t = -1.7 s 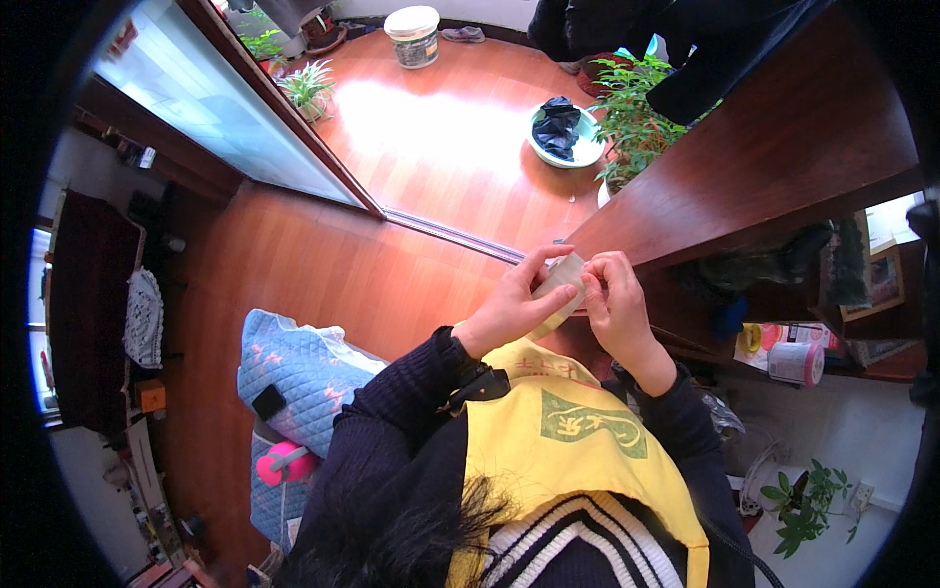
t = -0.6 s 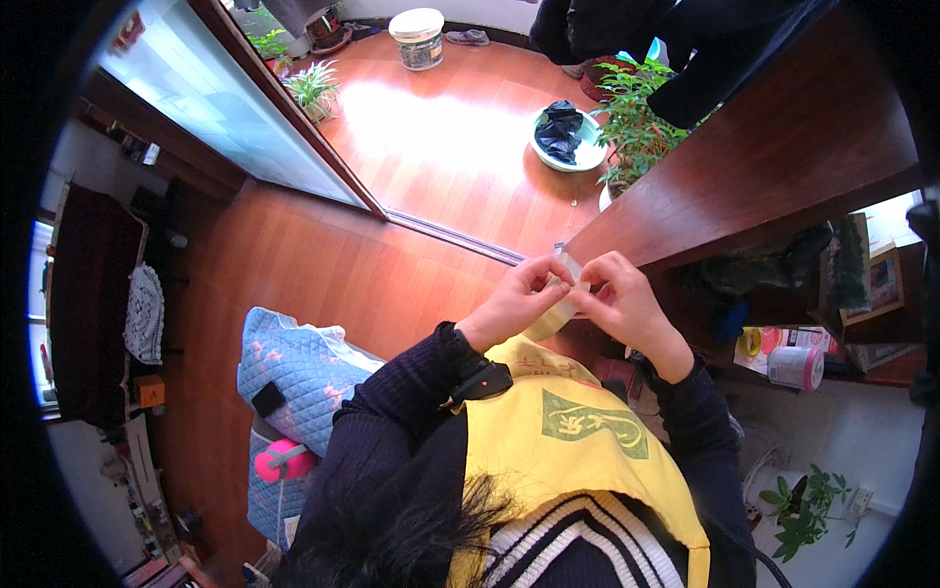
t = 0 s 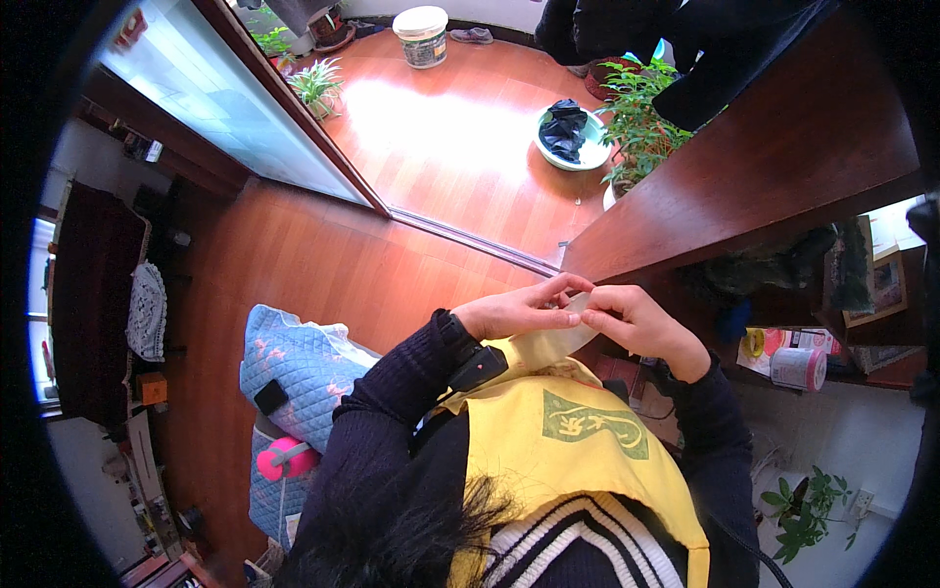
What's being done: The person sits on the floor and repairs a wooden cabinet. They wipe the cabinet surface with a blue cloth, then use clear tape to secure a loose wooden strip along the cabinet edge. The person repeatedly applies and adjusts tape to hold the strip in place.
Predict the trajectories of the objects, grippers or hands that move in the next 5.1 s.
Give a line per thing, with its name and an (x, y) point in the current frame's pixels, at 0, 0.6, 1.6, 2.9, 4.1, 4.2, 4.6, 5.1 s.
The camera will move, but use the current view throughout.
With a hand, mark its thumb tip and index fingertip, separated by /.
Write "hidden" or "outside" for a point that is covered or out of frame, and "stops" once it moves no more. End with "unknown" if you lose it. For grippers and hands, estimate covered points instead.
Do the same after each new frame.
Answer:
roll of clear packing tape: (561, 332) (600, 304) (609, 414) (736, 388) (657, 311) (651, 308) (655, 291) (668, 296)
piece of clear tape: hidden (660, 300) hidden hidden (743, 418) (740, 416) (716, 400) (670, 379)
left hand: (577, 323)/(592, 292) (592, 363)/(631, 286) (610, 493)/(662, 433) (717, 434)/(742, 343) (665, 343)/(678, 310) (661, 340)/(675, 310) (662, 325)/(681, 297) (629, 345)/(625, 350)
right hand: (587, 317)/(589, 320) (669, 303)/(673, 316) (774, 580)/(760, 573) (793, 530)/(796, 520) (752, 425)/(747, 434) (750, 425)/(744, 434) (730, 409)/(723, 415) (691, 366)/(684, 373)

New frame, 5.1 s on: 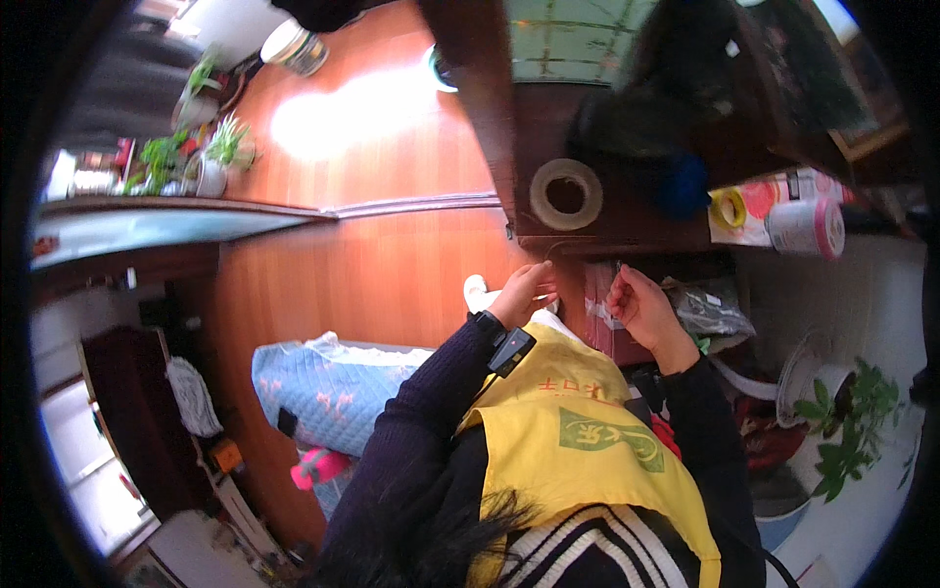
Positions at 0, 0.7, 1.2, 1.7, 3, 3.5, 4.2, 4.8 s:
piece of clear tape: (602, 294) (595, 308) (577, 295) (623, 275) (559, 250) (523, 223) stops
left hand: (547, 265)/(552, 270) (546, 254)/(550, 254) (544, 242)/(551, 243) (536, 243)/(541, 242) (532, 248)/(541, 244) (527, 240)/(539, 232) (528, 234)/(541, 229) (541, 233)/(547, 234)
right hand: (627, 269)/(622, 280) (612, 272)/(608, 280) (588, 267)/(586, 272) (623, 266)/(633, 269) (574, 236)/(573, 241) (527, 216)/(534, 212) (533, 221)/(531, 215) (542, 220)/(539, 214)

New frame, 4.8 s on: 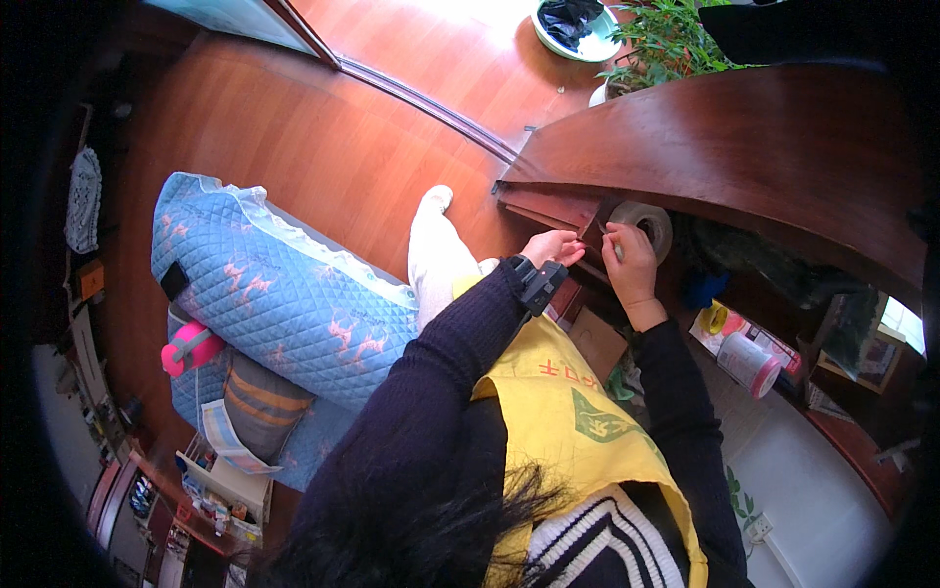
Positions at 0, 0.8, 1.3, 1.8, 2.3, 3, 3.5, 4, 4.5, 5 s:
thin dark wooden edge strip: (596, 269) (598, 270) (593, 268) (590, 267) hidden hidden hidden hidden (610, 271) (626, 288)
right hand: (608, 240)/(612, 234) (616, 248)/(621, 247) (602, 242)/(607, 240) (597, 241)/(603, 240) (587, 250)/(591, 245) (580, 252)/(584, 248) (580, 259)/(581, 248) (584, 254)/(587, 239) (585, 276)/(587, 274) (582, 250)/(581, 252)

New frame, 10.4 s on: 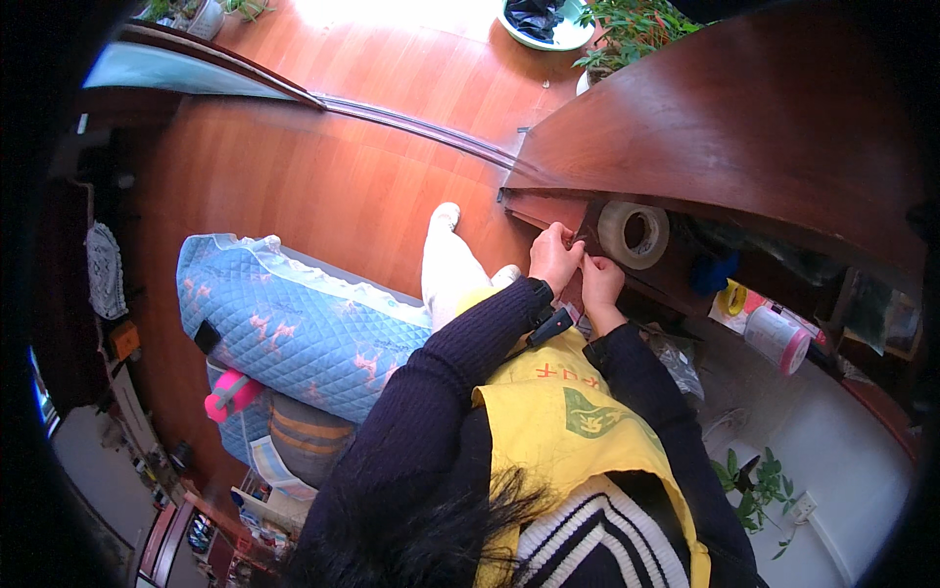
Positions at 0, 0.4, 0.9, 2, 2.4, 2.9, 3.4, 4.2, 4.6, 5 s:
thin dark wooden edge strip: (633, 285) (633, 281) (635, 281) (634, 280) (638, 281) (647, 284) (644, 282) (601, 272) stops
left hand: (581, 242)/(567, 235) (578, 241)/(565, 234) (576, 240)/(567, 235) (574, 237)/(570, 231) (573, 235)/(569, 230) (572, 242)/(581, 249) (574, 231)/(577, 239) (560, 223)/(566, 234) (559, 220)/(565, 226) (571, 226)/(573, 240)
right hand: (581, 251)/(585, 264) (579, 251)/(580, 262) (579, 245)/(581, 250) (583, 233)/(579, 237) (582, 234)/(578, 236) (593, 235)/(587, 242) (597, 237)/(589, 245) (617, 279)/(604, 280) (640, 268)/(632, 266) (637, 268)/(621, 263)

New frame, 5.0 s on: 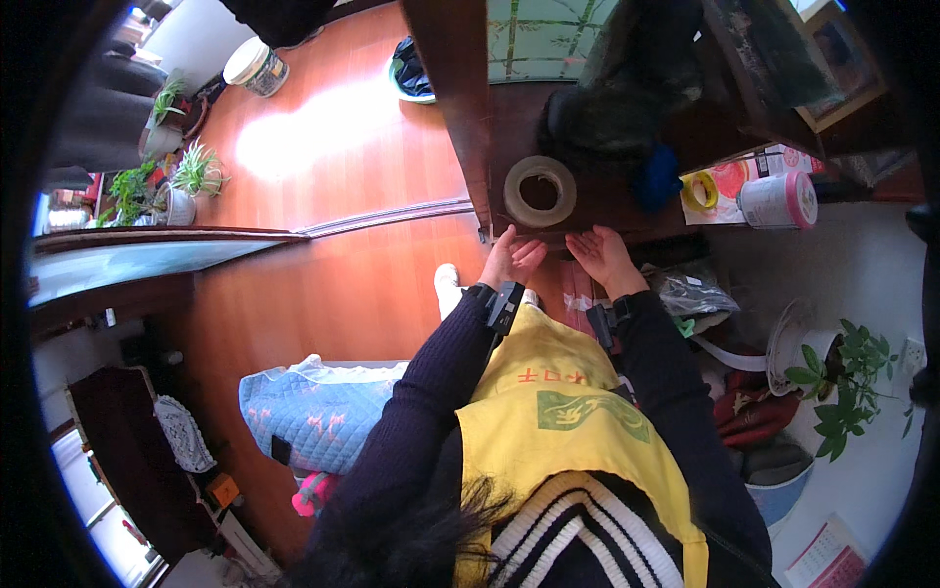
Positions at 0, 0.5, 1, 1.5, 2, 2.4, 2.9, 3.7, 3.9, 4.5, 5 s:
roll of clear packing tape: (539, 193) (538, 192) (559, 200) (590, 241) (533, 312) (494, 341) (461, 360) (567, 338) (562, 332) (552, 328) (576, 313)
left hand: (508, 225)/(525, 236) (512, 229)/(526, 231) (508, 218)/(503, 207) (570, 232)/(565, 194) (507, 295)/(508, 261) (483, 319)/(481, 286) (432, 311)/(462, 311) (535, 302)/(532, 289) (532, 300)/(531, 284) (531, 325)/(533, 293) (532, 310)/(533, 286)
right hand: (595, 226)/(581, 230) (548, 227)/(547, 205) (572, 227)/(570, 203) (602, 277)/(600, 250) (530, 322)/(528, 305) (498, 337)/(498, 325) (493, 349)/(475, 337) (577, 333)/(565, 324) (570, 330)/(561, 321) (552, 317)/(545, 309) (578, 307)/(567, 299)

